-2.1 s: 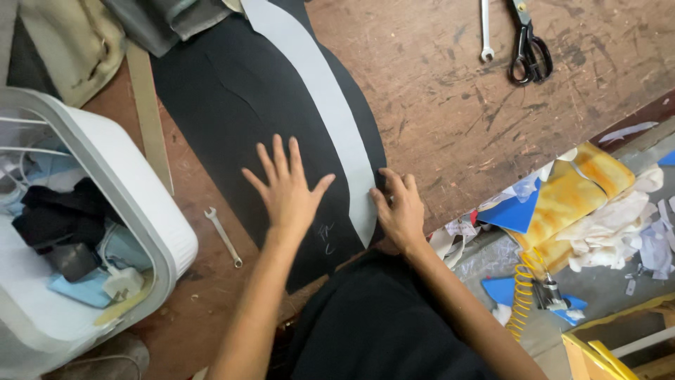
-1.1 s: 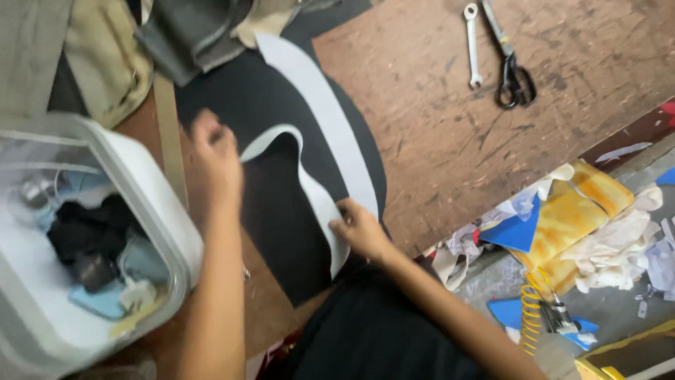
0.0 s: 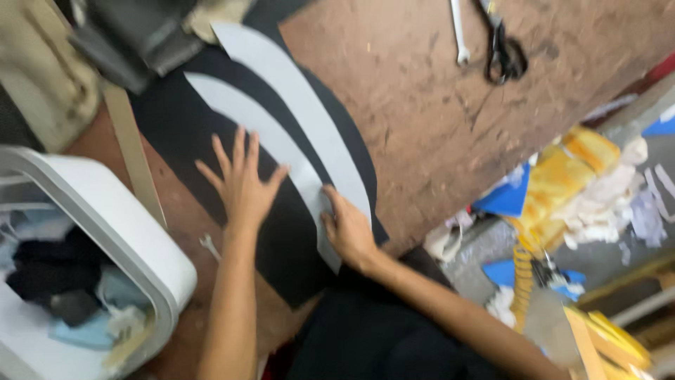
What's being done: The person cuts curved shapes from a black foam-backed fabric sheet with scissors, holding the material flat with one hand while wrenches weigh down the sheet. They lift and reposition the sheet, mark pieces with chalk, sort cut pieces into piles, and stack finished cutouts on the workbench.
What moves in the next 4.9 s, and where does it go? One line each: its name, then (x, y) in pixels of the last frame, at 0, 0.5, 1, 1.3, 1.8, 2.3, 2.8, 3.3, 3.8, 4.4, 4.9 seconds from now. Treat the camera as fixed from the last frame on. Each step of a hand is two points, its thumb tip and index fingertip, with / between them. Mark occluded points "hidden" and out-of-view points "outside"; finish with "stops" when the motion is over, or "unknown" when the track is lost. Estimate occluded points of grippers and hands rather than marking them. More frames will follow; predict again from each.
narrow curved fabric strip, grey with black reverse: (285, 150) (295, 163) (294, 158) (289, 152) (294, 155) stops
wider curved grey fabric strip: (314, 121) (327, 140) (327, 138) (321, 130) (325, 137) stops
pile of beige and dark grey upholstery pieces: (158, 26) (158, 26) (158, 26) (158, 26) (158, 26) outside outside outside outside outside hidden
left hand: (288, 168)/(253, 132) (299, 165)/(264, 124) (312, 190)/(276, 145) (313, 190)/(277, 145) (269, 141)/(250, 112) (179, 6)/outside outside (189, 45)/outside outside outside (217, 107)/(202, 84)
right hand: (324, 216)/(326, 186) (357, 211)/(360, 185) (359, 201)/(362, 182) (361, 199)/(362, 183) (391, 177)/(392, 162) (403, 171)/(402, 152) (402, 174)/(402, 155) (403, 173)/(403, 155) (400, 186)/(401, 165) (408, 182)/(406, 163) (404, 172)/(403, 151)

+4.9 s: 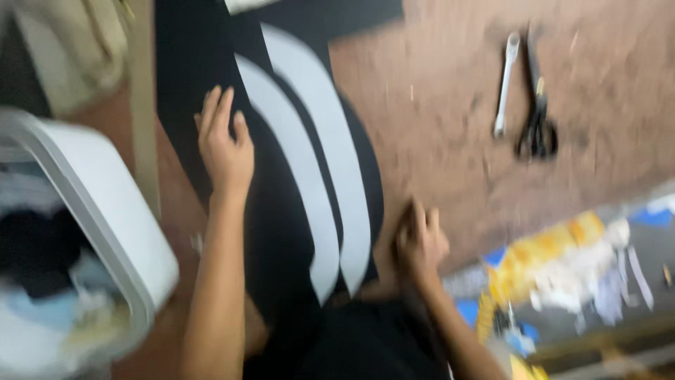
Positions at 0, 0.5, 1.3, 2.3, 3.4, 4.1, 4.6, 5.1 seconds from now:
narrow curved fabric strip, grey with black reverse: (302, 160) (302, 160) (302, 160) (302, 160) (302, 160) (316, 182) (316, 188) (310, 175)
wider curved grey fabric strip: (337, 142) (337, 142) (337, 142) (337, 142) (337, 142) (349, 177) (346, 180) (344, 167)
left hand: (244, 112)/(235, 85) (321, 235)/(299, 186) (324, 234)/(310, 189) (318, 219)/(288, 165) (316, 217)/(294, 158) (350, 246)/(345, 187) (347, 223)/(332, 166) (346, 213)/(329, 156)
right hand: (409, 218)/(414, 199) (403, 217)/(411, 201) (360, 274)/(367, 240) (360, 257)/(374, 222) (366, 258)/(378, 226) (373, 262)/(380, 237) (366, 263)/(378, 232) (362, 264)/(374, 229)

